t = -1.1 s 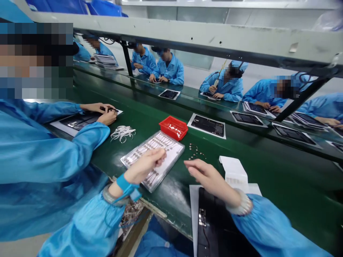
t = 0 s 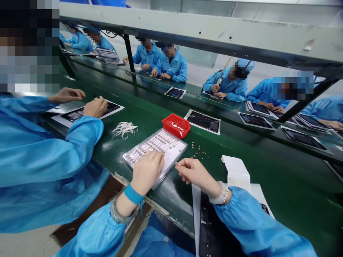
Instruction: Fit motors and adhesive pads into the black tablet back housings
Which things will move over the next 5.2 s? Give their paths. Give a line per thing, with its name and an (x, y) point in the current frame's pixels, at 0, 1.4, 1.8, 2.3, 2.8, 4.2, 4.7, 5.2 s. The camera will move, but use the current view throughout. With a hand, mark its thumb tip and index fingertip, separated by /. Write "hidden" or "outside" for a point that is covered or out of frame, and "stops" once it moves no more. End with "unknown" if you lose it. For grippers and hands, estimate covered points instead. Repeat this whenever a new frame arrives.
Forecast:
black tablet back housing on white paper: (220, 228) (231, 221) (229, 220) (236, 230) stops
coin vibration motor with wires: (176, 164) outside outside hidden hidden hidden hidden hidden
small grey adhesive pad: hidden hidden hidden hidden hidden hidden (261, 183) (228, 210)
left hand: (162, 159)/(164, 158) (232, 246)/(232, 243) (231, 248)/(232, 246) (229, 177)/(225, 167) (232, 171)/(234, 167) (244, 177)/(238, 176) (248, 191)/(249, 176) (227, 210)/(220, 219)
right hand: (177, 169)/(179, 172) outside outside (272, 228)/(273, 232) (250, 176)/(251, 167) (248, 177)/(246, 178) (262, 184)/(260, 188) (235, 211)/(231, 211)

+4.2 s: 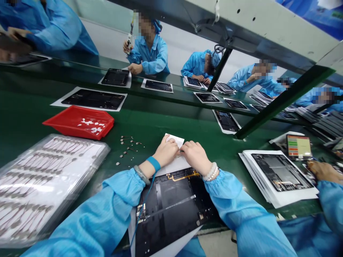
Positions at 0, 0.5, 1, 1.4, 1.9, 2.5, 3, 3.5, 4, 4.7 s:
small grey adhesive pad: hidden (186, 155) (156, 202) (152, 207) (150, 219) (150, 219) (149, 219) (149, 219) (149, 218) hidden
white sheet of adhesive pads: (176, 150) (171, 147) (161, 152) stops
left hand: (181, 152)/(177, 154) (179, 167)/(179, 152) (153, 203)/(148, 217) (129, 225)/(142, 219) (139, 249)/(148, 239) (136, 246)/(146, 236) (137, 248)/(147, 240) (139, 248)/(147, 238) (138, 249)/(147, 238) (149, 246)/(149, 233)
right hand: (182, 151)/(182, 153) (187, 156)/(187, 159) (163, 198)/(162, 198) (156, 202)/(156, 211) (156, 211)/(155, 219) (154, 213)/(153, 220) (154, 213)/(153, 220) (154, 212)/(154, 219) (154, 211)/(155, 217) (166, 197)/(166, 194)

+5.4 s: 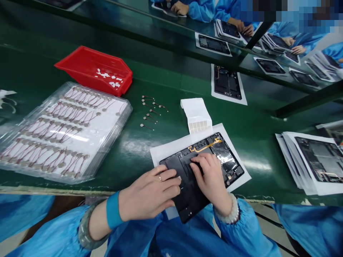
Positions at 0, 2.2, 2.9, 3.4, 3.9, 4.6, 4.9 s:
black tablet back housing on white paper: (227, 83) (207, 68) (227, 111) (251, 162) (215, 169) stops
right hand: (193, 164)/(192, 162) (188, 44)/(191, 44) unknown

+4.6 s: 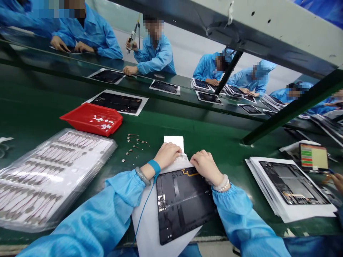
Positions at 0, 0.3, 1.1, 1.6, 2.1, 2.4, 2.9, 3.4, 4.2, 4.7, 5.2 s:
small grey adhesive pad: hidden hidden (185, 154) (182, 153) (183, 173) (170, 189) (167, 200) (165, 200) (164, 201) (164, 200) hidden
left hand: (182, 154)/(180, 153) (182, 153)/(182, 146) (183, 155)/(181, 156) (183, 156)/(180, 159) (182, 179)/(179, 177) (167, 191)/(163, 201) (152, 219)/(161, 216) (155, 222)/(161, 217) (153, 223)/(161, 218) (152, 223)/(160, 220) (160, 222)/(159, 216)
right hand: (190, 158)/(190, 163) (184, 155)/(185, 160) (185, 155)/(185, 159) (184, 155)/(183, 155) (186, 174)/(186, 178) (176, 187)/(174, 186) (172, 196)/(171, 204) (169, 197)/(168, 203) (169, 197)/(167, 204) (173, 193)/(172, 197) (181, 188)/(179, 190)

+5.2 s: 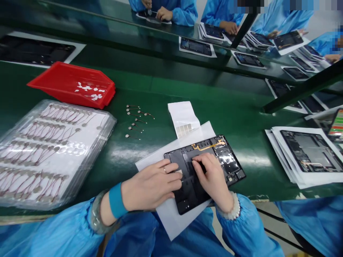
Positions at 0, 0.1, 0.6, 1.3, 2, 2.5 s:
coin vibration motor with wires: (127, 136) (127, 136) (127, 136) (127, 136) (126, 136) (196, 188)
left hand: (175, 192)/(174, 187) (175, 190)/(174, 186) (175, 191)/(175, 183) (169, 169)/(166, 166) (132, 139)/(132, 144) (196, 193)/(196, 197)
right hand: (194, 162)/(192, 163) (194, 162)/(193, 164) (194, 162)/(193, 166) (195, 163)/(193, 167) (194, 165)/(192, 169) (202, 190)/(199, 192)

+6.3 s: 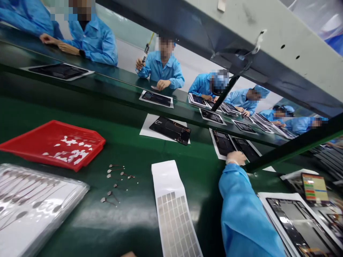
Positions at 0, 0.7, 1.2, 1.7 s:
black tablet back housing on white paper: (223, 143) (227, 165) (232, 195) outside

